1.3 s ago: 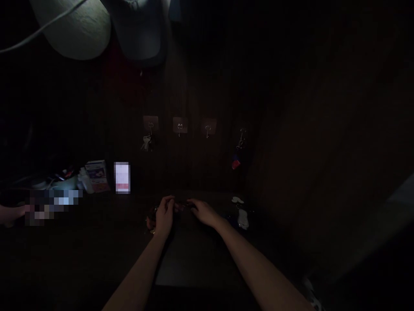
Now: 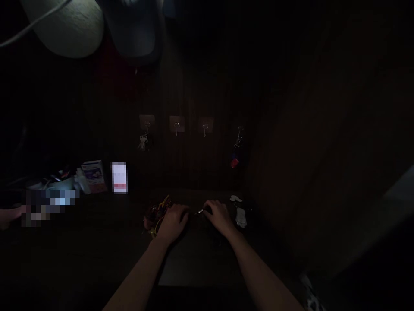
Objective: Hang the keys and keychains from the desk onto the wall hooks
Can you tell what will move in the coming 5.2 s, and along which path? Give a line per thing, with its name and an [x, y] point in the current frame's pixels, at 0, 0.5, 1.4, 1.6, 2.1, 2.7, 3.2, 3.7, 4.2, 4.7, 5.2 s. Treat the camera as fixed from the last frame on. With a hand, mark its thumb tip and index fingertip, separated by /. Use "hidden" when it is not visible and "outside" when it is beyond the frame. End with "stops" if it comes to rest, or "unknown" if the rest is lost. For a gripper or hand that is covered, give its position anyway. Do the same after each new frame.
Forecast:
keychain with pinkish-red tag: [198, 213] [195, 210] [199, 208] [199, 209] [204, 208] [216, 190] [234, 161] [240, 153] [238, 155] [236, 161] [236, 161]
red-orange lanyard bundle with yellow key: [155, 217] [155, 217] [155, 217] [155, 217] [155, 217] [155, 217] [155, 217] [155, 217] [155, 217] [162, 211] [158, 215]
left hand: [187, 214]/[192, 210] [192, 214]/[195, 209] [186, 208]/[195, 204] [184, 204]/[197, 206] [180, 201]/[194, 204] [186, 209]/[190, 202] [185, 210]/[190, 203] [187, 211]/[191, 204] [181, 206]/[186, 199] [150, 197]/[153, 194] [146, 198]/[148, 196]
right hand: [205, 210]/[203, 209] [201, 207]/[200, 207] [211, 197]/[211, 196] [213, 196]/[213, 195] [218, 195]/[218, 192] [226, 174]/[226, 173] [244, 143]/[244, 142] [243, 137]/[240, 139] [239, 155]/[238, 146] [227, 189]/[222, 183] [224, 211]/[215, 210]

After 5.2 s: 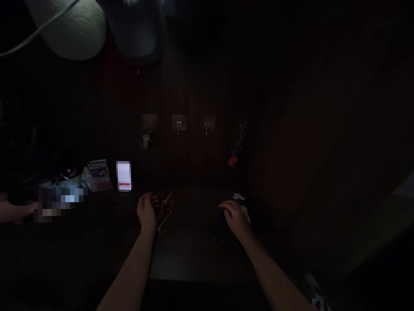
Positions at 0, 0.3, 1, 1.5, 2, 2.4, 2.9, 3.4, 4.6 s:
keychain with blue fob: [222, 217] [222, 217] [221, 220] [222, 218] [210, 216] [207, 214] [204, 212] [202, 209] [222, 186]
red-orange lanyard bundle with yellow key: [161, 212] [158, 213] [147, 218] [146, 218] [152, 217] stops
left hand: [150, 196]/[151, 194] [139, 199]/[139, 196] [175, 205]/[176, 200] [171, 202]/[169, 193] [202, 219]/[208, 210] [203, 217]/[205, 210] [201, 212]/[204, 208] [199, 209]/[202, 207] [199, 211]/[199, 208]
right hand: [226, 209]/[218, 208] [230, 209]/[221, 207] [228, 214]/[221, 216] [230, 214]/[220, 211] [212, 211]/[211, 213] [209, 207]/[208, 208] [210, 205]/[210, 207] [211, 205]/[209, 205] [229, 179]/[229, 178]

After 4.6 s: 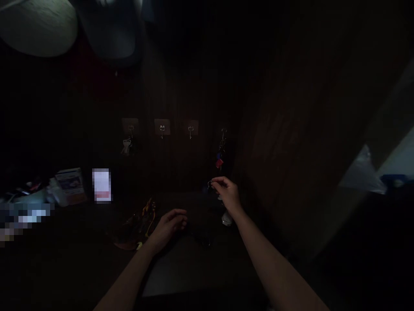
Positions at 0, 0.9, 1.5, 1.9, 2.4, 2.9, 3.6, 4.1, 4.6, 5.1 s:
keychain with blue fob: [206, 189] [222, 149] stops
single black-headed key on a ring: [204, 241] [204, 241] [204, 241] [204, 241] [204, 241] [204, 241] [202, 234] [194, 220] [193, 221] [194, 223]
left hand: [185, 216]/[185, 213] [185, 216]/[186, 214] [185, 216]/[185, 213] [184, 216]/[185, 213] [184, 217]/[185, 213] [186, 220]/[187, 217] [193, 233]/[196, 231] [187, 231]/[190, 227] [188, 225]/[191, 218] [188, 230]/[190, 223]
right hand: [212, 182]/[213, 181] [228, 138]/[227, 136] [229, 145]/[228, 142] [226, 169]/[226, 164] [214, 200]/[210, 193] [211, 213]/[202, 208] [210, 217]/[201, 217] [198, 220]/[193, 216] [198, 224]/[193, 223] [199, 220]/[195, 222]

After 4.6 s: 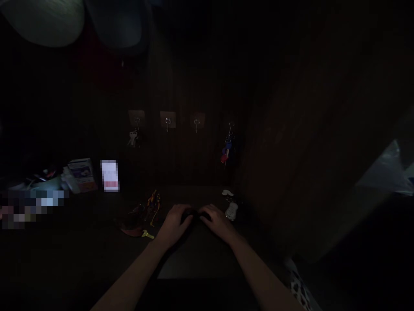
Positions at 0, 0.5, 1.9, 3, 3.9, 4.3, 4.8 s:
single black-headed key on a ring: [196, 213] [197, 215] [199, 228] [215, 206] [209, 161] [201, 147] [197, 147]
left hand: [191, 217]/[194, 211] [191, 222]/[194, 215] [191, 219]/[193, 216] [181, 204]/[183, 201] [184, 207]/[186, 209] stops
right hand: [201, 217]/[196, 215] [202, 213]/[198, 214] [198, 215]/[195, 216] [216, 195]/[214, 195] [209, 150]/[209, 151] [201, 135]/[200, 136] [197, 140]/[197, 142]

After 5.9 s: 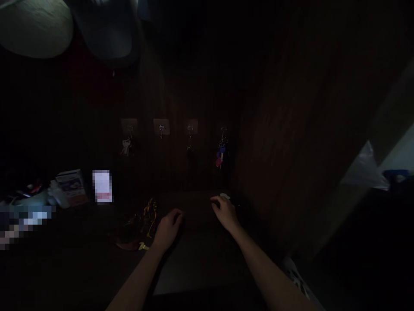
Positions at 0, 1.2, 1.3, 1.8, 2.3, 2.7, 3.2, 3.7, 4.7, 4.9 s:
bunch of black-headed keys: hidden hidden hidden [218, 206] [219, 210] [211, 212] [182, 211] [178, 211] [184, 218] [183, 216]
left hand: [182, 215]/[185, 218] [183, 215]/[185, 218] [182, 215]/[185, 218] [182, 216]/[185, 217] [182, 215]/[185, 218] [183, 215]/[186, 213] [184, 215]/[182, 202] [180, 214]/[179, 208] [178, 212]/[177, 205] [173, 208]/[174, 205]
right hand: [214, 204]/[210, 201] [224, 211]/[222, 203] [224, 211]/[221, 204] [221, 208]/[216, 201] [217, 208]/[217, 208] [212, 201]/[211, 204] [188, 202]/[186, 203] [188, 204]/[185, 201] [190, 204]/[189, 208] [188, 202]/[188, 207]

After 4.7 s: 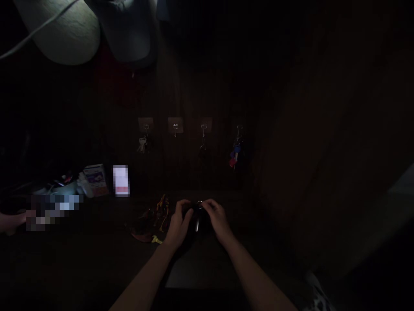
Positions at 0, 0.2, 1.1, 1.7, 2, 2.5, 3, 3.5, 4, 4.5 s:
bunch of black-headed keys: [196, 216] [195, 214] [205, 147] stops
silver keychain with white tags: [217, 223] [217, 223] [217, 223] [217, 223] [217, 223] [215, 223] [211, 220] [208, 221] [206, 219] [202, 217]
left hand: [190, 209]/[189, 203] [185, 205]/[186, 203] [185, 205]/[184, 203] [186, 205]/[185, 203] [187, 206]/[186, 203] [188, 207]/[187, 204] [189, 209]/[190, 205] [193, 221]/[199, 215] [196, 214]/[198, 214] [197, 215]/[199, 214]
right hand: [202, 202]/[201, 207] [200, 201]/[200, 206] [208, 135]/[206, 138] [207, 150]/[206, 151] [210, 169]/[207, 167] [208, 211]/[205, 210] [208, 224]/[203, 211] [206, 226]/[199, 210] [207, 224]/[199, 210] [203, 220]/[200, 215]

